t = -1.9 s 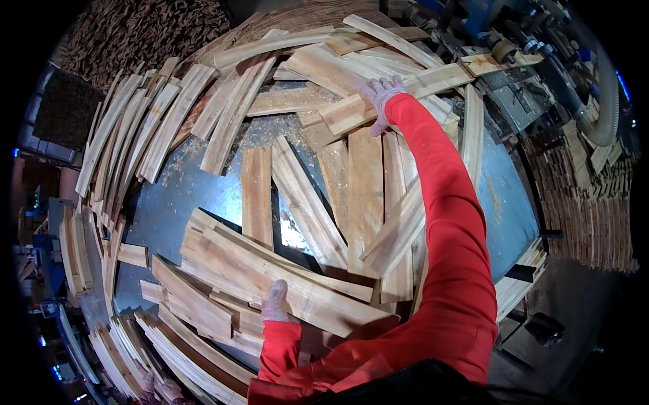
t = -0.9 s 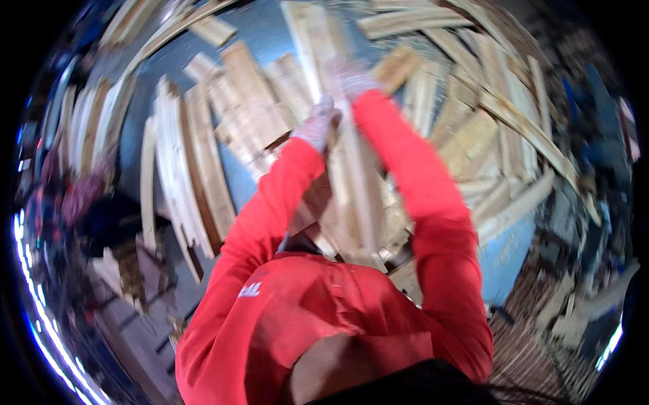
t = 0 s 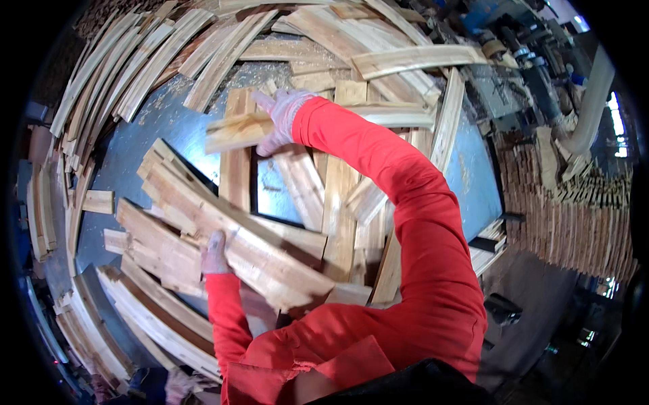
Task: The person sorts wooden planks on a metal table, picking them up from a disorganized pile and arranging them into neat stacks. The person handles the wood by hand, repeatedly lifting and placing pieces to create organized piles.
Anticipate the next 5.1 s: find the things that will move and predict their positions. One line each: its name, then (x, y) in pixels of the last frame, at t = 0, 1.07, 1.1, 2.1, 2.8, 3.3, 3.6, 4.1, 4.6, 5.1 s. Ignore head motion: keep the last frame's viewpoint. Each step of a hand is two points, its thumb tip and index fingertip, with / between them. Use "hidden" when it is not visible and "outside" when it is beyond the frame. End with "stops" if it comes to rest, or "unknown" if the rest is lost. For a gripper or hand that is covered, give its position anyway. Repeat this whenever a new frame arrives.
bundle of pale planks: (238, 233) (187, 201) (185, 197) (222, 276) (153, 301) (172, 290) (157, 274) (165, 285) (161, 293) (149, 325)
narrow pale wooden slat: (324, 122) (470, 296) (470, 294) hidden hidden hidden hidden hidden hidden hidden
reddish-brown streaked plank: hidden hidden hidden hidden hidden (224, 279) (224, 279) (224, 279) (188, 256) (172, 327)
left hand: (221, 238)/(216, 228) (180, 179)/(187, 177) (183, 177)/(191, 176) (216, 267)/(187, 258) (195, 341)/(165, 340) (189, 325)/(177, 320) (227, 312)/(181, 317) (237, 302)/(192, 305) (200, 319)/(173, 325) (184, 351)/(159, 350)
right hand: (285, 147)/(279, 101) (473, 290)/(473, 298) (475, 289)/(473, 297) (274, 322)/(273, 264) (194, 256)/(189, 212) (209, 316)/(197, 293) (299, 112)/(271, 70) (234, 122)/(227, 80) (186, 282)/(188, 268) (170, 346)/(177, 313)

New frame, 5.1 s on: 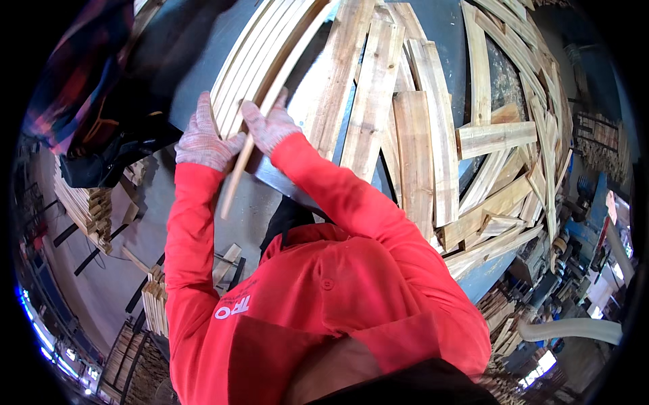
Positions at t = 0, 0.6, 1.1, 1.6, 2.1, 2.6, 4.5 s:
bundle of pale planks: (253, 61) (237, 93) (237, 93) (237, 93) (237, 93) (233, 100) outside
knotty tan plank: (335, 76) (335, 76) (340, 116) (354, 99) (316, 94) hidden hidden
knotty pale plank: (373, 96) (370, 110) (349, 119) hidden hidden hidden hidden
pinkish-brown plank: (414, 162) (414, 162) (414, 162) (410, 154) (305, 105) (283, 97) hidden
wide plank with dark knot: hidden hidden hidden (432, 170) (432, 170) (365, 120) (425, 75)
left hand: (246, 132)/(208, 93) (319, 168)/(303, 120) (311, 142)/(292, 128) (294, 149)/(276, 110) (282, 152)/(250, 113) (248, 140)/(220, 109) (382, 105)/(388, 109)
right hand: (247, 107)/(287, 94) (357, 146)/(395, 132) (339, 133)/(362, 123) (397, 199)/(431, 169) (297, 90)/(318, 75) (373, 152)/(418, 99) (438, 103)/(445, 97)

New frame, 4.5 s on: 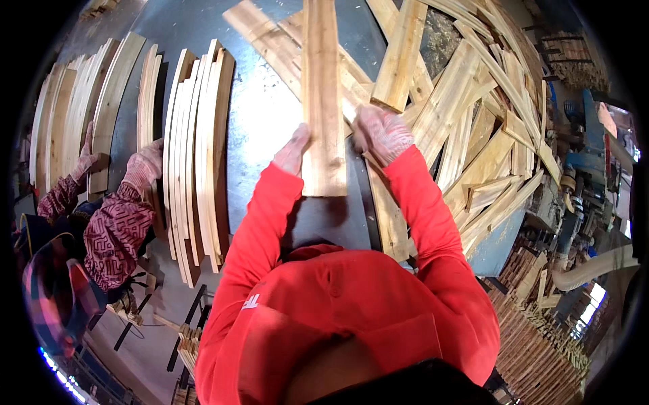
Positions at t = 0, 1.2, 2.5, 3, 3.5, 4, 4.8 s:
wide plank with dark knot: (322, 96) (229, 149) (213, 158) (213, 158) hidden hidden hidden
small bunch of streaked planks: (444, 106) (417, 165) (251, 169) (251, 169) (251, 169) (251, 169) (243, 176)
wide golden plank: (385, 202) (385, 202) (360, 195) (322, 121) (298, 126) (196, 133) (220, 129)
tan wooden plank: hidden hidden hidden (476, 69) (430, 47) (420, 102) (408, 130)
long pale pink-striped plank: hidden (351, 116) (351, 116) (351, 116) (351, 116) (351, 116) (309, 131)
left hand: (308, 136)/(322, 134) (243, 214)/(222, 212) (358, 154)/(325, 131) (369, 136)/(359, 130) (341, 156)/(331, 147) (203, 181)/(190, 180) (222, 199)/(189, 183)
right hand: (363, 110)/(375, 96) (419, 168)/(404, 145) (445, 121)/(455, 122) (451, 106)/(464, 80) (435, 90)/(442, 66) (408, 123)/(410, 109) (312, 163)/(328, 148)

